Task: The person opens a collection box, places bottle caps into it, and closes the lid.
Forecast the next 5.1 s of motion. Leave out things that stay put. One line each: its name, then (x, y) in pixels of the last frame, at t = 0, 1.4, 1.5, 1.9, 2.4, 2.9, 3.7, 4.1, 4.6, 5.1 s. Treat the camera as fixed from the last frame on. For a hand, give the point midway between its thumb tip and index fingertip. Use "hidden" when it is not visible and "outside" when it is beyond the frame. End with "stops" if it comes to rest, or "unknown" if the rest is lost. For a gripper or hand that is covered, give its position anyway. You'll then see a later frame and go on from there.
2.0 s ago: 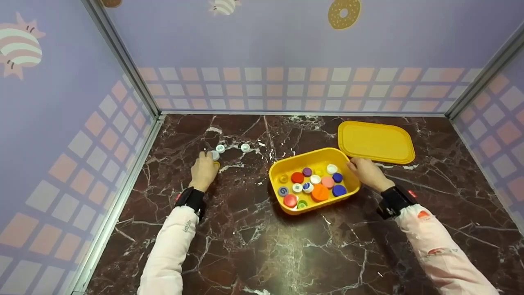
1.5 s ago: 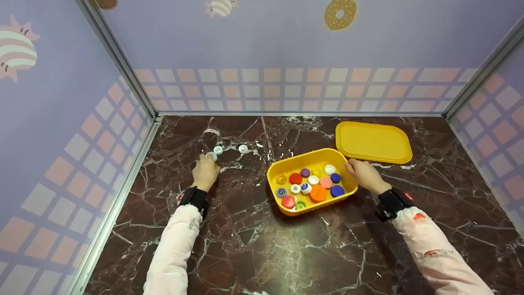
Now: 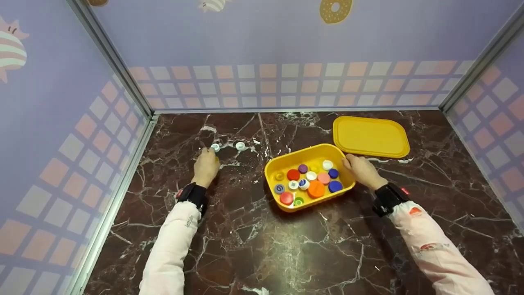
left hand: (212, 152) (282, 166) (284, 168) (285, 171) (285, 172) (285, 171) (231, 144) (212, 147) (210, 151) (209, 152)

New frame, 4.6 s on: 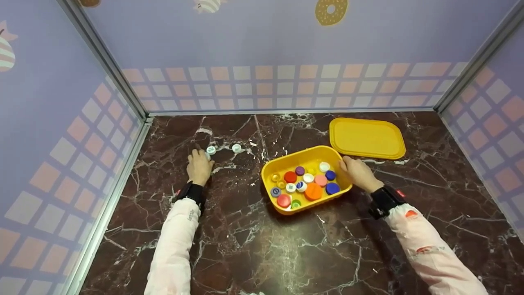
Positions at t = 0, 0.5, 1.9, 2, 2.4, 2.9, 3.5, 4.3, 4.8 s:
large translucent white bottle cap: (207, 157) (208, 158) (249, 155) (255, 158) (281, 170) (297, 185) (298, 194) (300, 199) (300, 199)
left hand: (206, 153) (205, 155) (246, 155) (252, 156) (277, 167) (293, 183) (292, 190) (294, 188) (294, 178)

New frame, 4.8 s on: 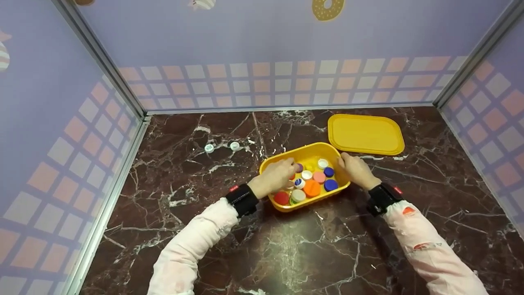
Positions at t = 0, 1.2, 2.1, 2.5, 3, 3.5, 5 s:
small white bottle cap: (235, 146) (235, 146) (235, 146) (235, 145) (236, 145) (236, 146) (252, 144)
left hand: (292, 175) (238, 145) (234, 142) (233, 141) (232, 142) (232, 143) (247, 145)

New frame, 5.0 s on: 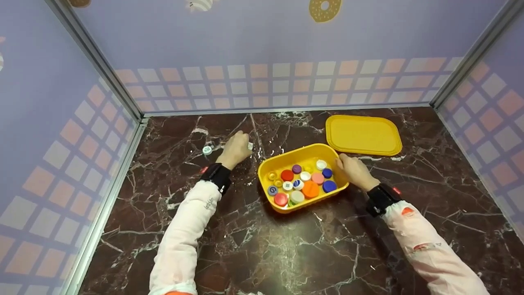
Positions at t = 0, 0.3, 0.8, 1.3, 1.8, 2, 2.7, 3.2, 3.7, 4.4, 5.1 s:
small white bottle cap: (250, 146) (264, 147) (283, 161) (290, 183) (289, 187) stops
left hand: (245, 146) (259, 148) (277, 161) (284, 182) (286, 186) (285, 184) (284, 168) (252, 144) (218, 145) (211, 141) (210, 142)

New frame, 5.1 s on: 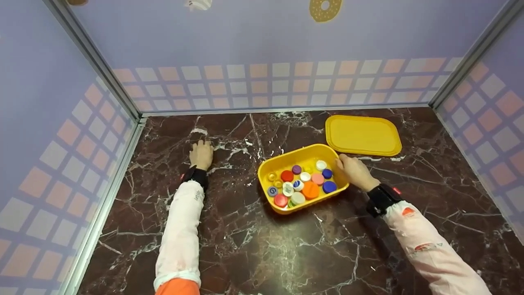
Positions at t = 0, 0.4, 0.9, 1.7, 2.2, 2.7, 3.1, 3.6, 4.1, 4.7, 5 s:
white bottle cap with green print: hidden hidden hidden (206, 139) (260, 139) (307, 159) (327, 166) (327, 169) stops
left hand: (209, 143) (206, 143) (204, 144) (209, 140) (256, 134) (301, 156) (315, 162) (318, 164) (319, 159) (299, 159) (283, 154)

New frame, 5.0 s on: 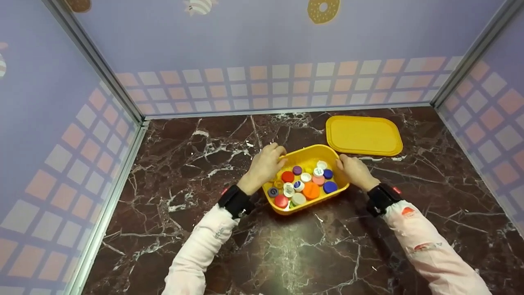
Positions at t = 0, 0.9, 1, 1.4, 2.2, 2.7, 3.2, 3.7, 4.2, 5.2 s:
yellow plastic box: (305, 179) (304, 178) (302, 178) (301, 178) (298, 162) (296, 167) (294, 164) (297, 160) (300, 159) (299, 168)
left hand: (283, 155) (260, 181) (260, 185) (257, 180) (250, 173) (249, 168) (251, 156) (250, 162) (253, 165) (253, 168)
right hand: (335, 160) (336, 161) (337, 163) (336, 169) (334, 145) (333, 154) (329, 161) (334, 147) (336, 145) (332, 157)

